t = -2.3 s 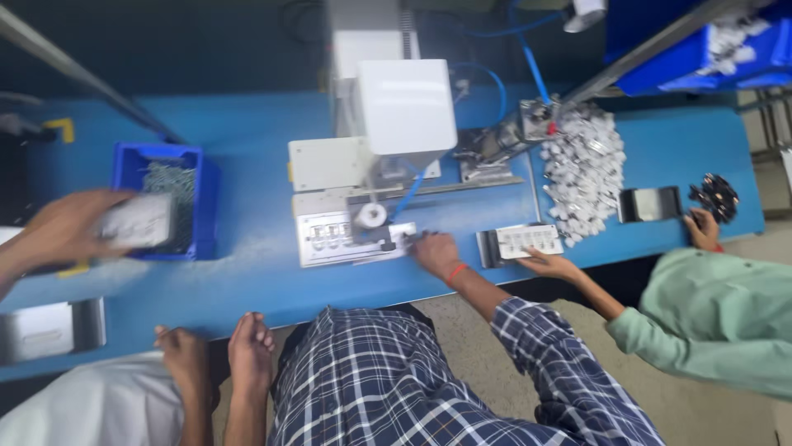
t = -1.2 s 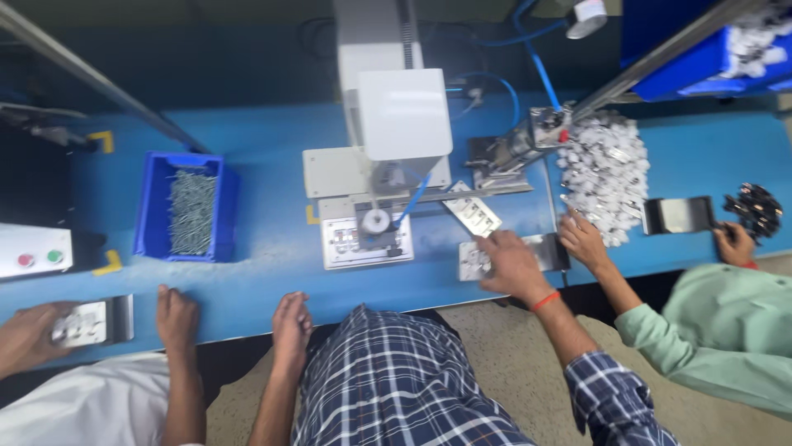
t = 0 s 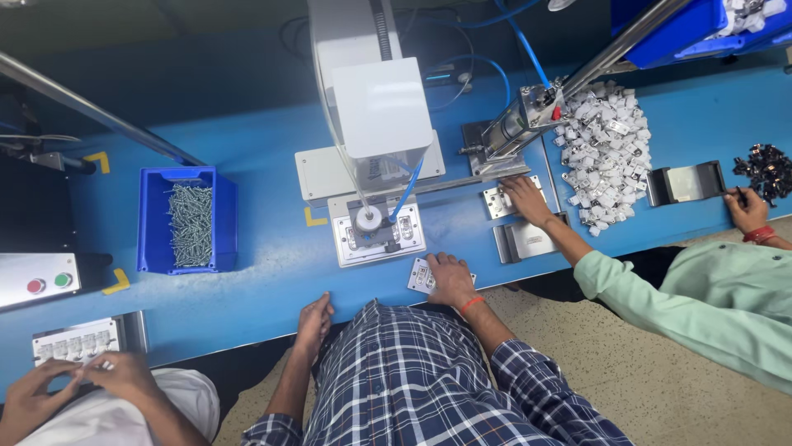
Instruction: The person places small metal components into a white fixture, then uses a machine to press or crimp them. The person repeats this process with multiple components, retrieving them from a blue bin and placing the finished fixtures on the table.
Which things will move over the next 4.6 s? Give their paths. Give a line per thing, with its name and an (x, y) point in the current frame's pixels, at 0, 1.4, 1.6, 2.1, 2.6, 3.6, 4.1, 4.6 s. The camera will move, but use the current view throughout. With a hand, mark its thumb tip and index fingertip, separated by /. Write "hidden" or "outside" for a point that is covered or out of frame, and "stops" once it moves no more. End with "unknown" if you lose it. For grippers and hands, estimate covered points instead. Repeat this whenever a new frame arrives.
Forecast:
white five-slot fixture plate: (439, 279) (462, 266) (476, 259) stops
handful of small metal screws: hidden hidden hidden hidden hidden (366, 293) (344, 291) (346, 289)
left hand: (327, 292)/(330, 310) (323, 293)/(326, 312) (323, 293)/(325, 313) (324, 296)/(327, 314) (330, 295)/(337, 312) (373, 294)/(366, 265) (349, 284)/(349, 258) (349, 282)/(347, 257)
right hand: (433, 299)/(430, 261) (457, 275)/(444, 248) (474, 269)/(455, 244) (479, 263)/(461, 239) (479, 262)/(463, 233) (375, 293)/(367, 281) (393, 236)/(392, 228) (390, 238)/(390, 230)

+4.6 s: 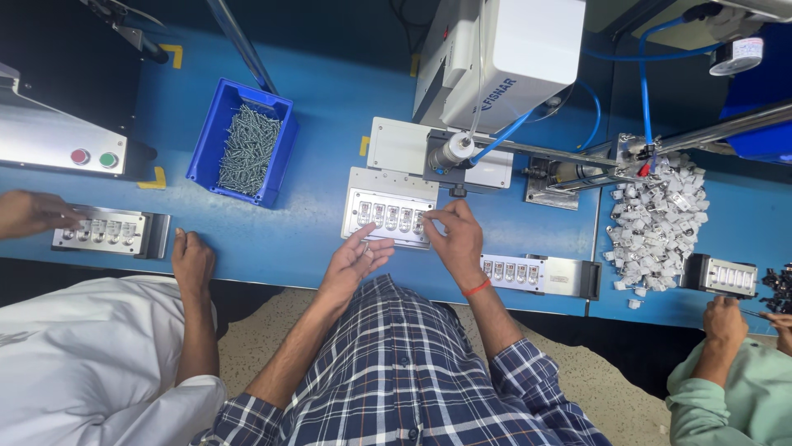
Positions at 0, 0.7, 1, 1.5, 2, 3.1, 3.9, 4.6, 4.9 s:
handful of small metal screws: (364, 255) (384, 255) (367, 252) (375, 251) (354, 245) (359, 249) (373, 242) hidden hidden
left hand: (370, 250)/(375, 225) (391, 255)/(393, 220) (374, 252)/(373, 216) (374, 255)/(364, 204) (366, 237)/(341, 195) (368, 244)/(344, 197) (377, 245)/(356, 194) (267, 176)/(265, 141) (271, 178)/(267, 154)
right hand: (423, 222)/(426, 214) (398, 253)/(396, 241) (416, 218)/(418, 210) (395, 242)/(394, 227) (407, 220)/(408, 211) (406, 204)/(409, 200) (393, 219)/(390, 205) (393, 208)/(396, 204) (387, 207)/(391, 199)

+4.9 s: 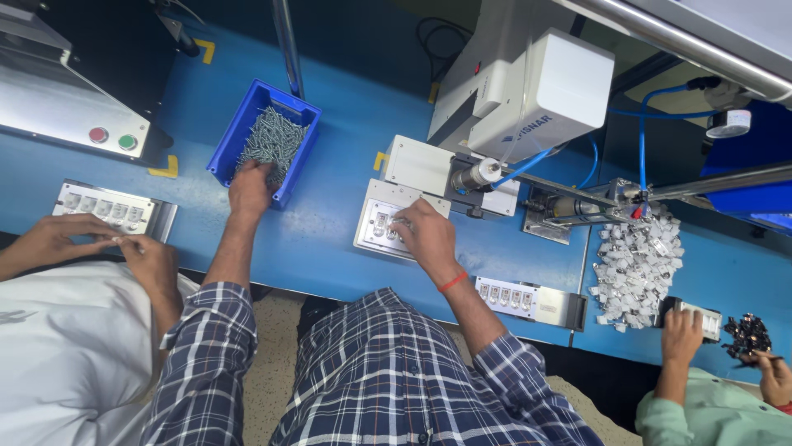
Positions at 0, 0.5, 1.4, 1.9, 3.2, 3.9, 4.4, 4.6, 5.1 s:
white five-slot fixture plate: (505, 297) (505, 297) (505, 297) (505, 297) (505, 297) (504, 293) (500, 292) (445, 264) (400, 224)
white five-slot fixture plate: (401, 229) (401, 229) (401, 229) (401, 229) (373, 226) (244, 155) (265, 147) stops
left hand: (275, 187)/(274, 163) (271, 172)/(279, 167) (379, 254)/(385, 251) (359, 244)/(359, 226) (377, 243)/(363, 219) (238, 152)/(232, 141) (227, 171)/(223, 185) (311, 210)/(306, 204) (361, 226)/(359, 214)
right hand: (392, 226)/(397, 219) (402, 254)/(405, 241) (391, 260)/(386, 246) (387, 223)/(389, 216) (373, 242)/(381, 195) (480, 308)/(487, 275) (487, 308)/(488, 269) (438, 284)/(443, 243) (387, 246)/(391, 198)

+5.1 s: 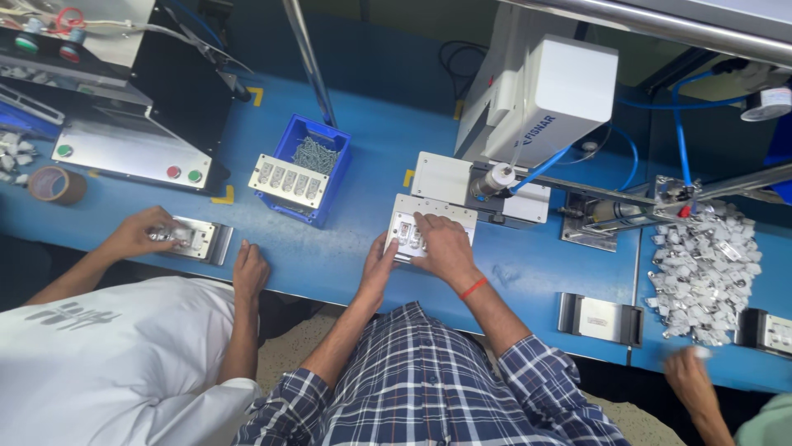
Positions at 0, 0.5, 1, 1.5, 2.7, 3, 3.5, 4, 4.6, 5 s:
handful of small metal screws: hidden hidden hidden hidden hidden hidden (289, 205) (373, 261) (410, 285) hidden
left hand: (393, 243)/(392, 233) (391, 241)/(392, 234) (375, 268)/(360, 251) (355, 302)/(355, 294) (329, 186)/(320, 170) (329, 192)/(322, 180) (280, 175)/(287, 179) (361, 230)/(377, 240) (397, 256)/(427, 265) (318, 203)/(321, 211)
right hand: (416, 260)/(418, 215) (413, 267)/(418, 218) (491, 239)/(498, 229) (517, 134)/(520, 122) (471, 303)/(491, 274) (471, 303)/(490, 275) (470, 303)/(489, 275) (448, 310)/(444, 292) (434, 293)/(439, 276) (450, 303)/(443, 298)

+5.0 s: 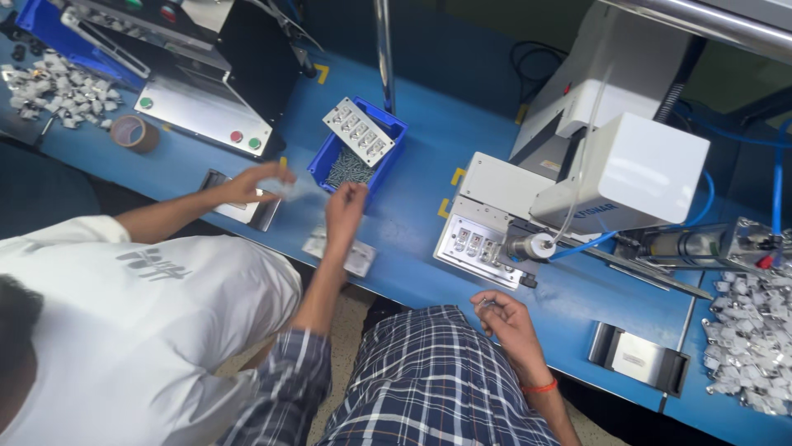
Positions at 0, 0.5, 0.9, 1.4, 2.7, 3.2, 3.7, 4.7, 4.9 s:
white five-slot fixture plate: (339, 251) (339, 251) (339, 251) (339, 251) (404, 265) (411, 266) (631, 299) outside outside
handful of small metal screws: hidden hidden hidden hidden (376, 288) hidden hidden (441, 291) (442, 296)
left hand: (364, 185)/(365, 194) (356, 154)/(353, 153) (349, 177)/(355, 181) (387, 225)/(392, 230) (374, 274)/(375, 279) (379, 275)/(373, 275) (388, 270)/(386, 266) (442, 276)/(459, 279) (445, 283)/(462, 281)
right hand: (479, 308)/(472, 302) (474, 312)/(470, 309) (472, 309)/(467, 309) (450, 273)/(442, 287) (402, 282)/(405, 262) (418, 293)/(409, 272) (609, 307)/(633, 298) (486, 305)/(484, 282) (481, 311)/(483, 293)

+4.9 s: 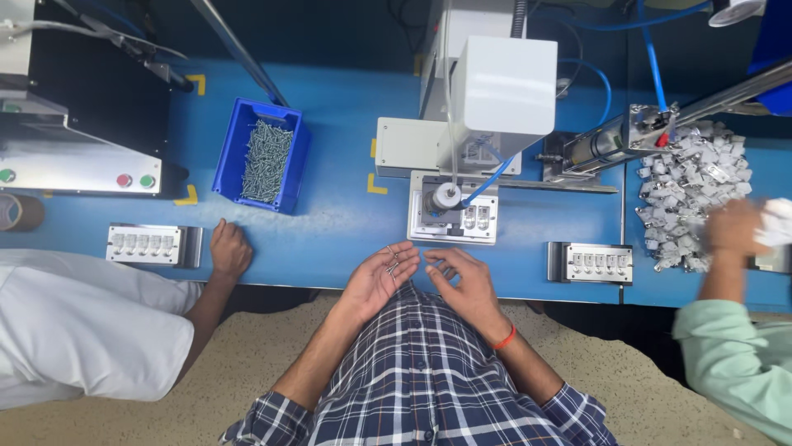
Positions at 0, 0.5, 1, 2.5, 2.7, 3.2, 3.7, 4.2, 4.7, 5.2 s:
handful of small metal screws: (394, 266) (407, 267) (433, 267) hidden hidden hidden hidden (374, 255) (381, 247) (388, 245)
left hand: (391, 253)/(409, 245) (411, 269)/(419, 277) (432, 269)/(435, 280) (385, 244)/(398, 250) (388, 234)/(401, 248) (391, 233)/(397, 255) (407, 237)/(405, 266) (379, 256)/(387, 245) (386, 252)/(392, 226) (389, 251)/(397, 224)
right hand: (428, 269)/(425, 252) (416, 269)/(412, 256) (439, 271)/(438, 261) (430, 215)/(433, 210) (437, 213)/(441, 209) (408, 240)/(412, 227) (409, 251)/(408, 242) (422, 216)/(423, 209) (389, 250)/(387, 232) (397, 250)/(397, 242)

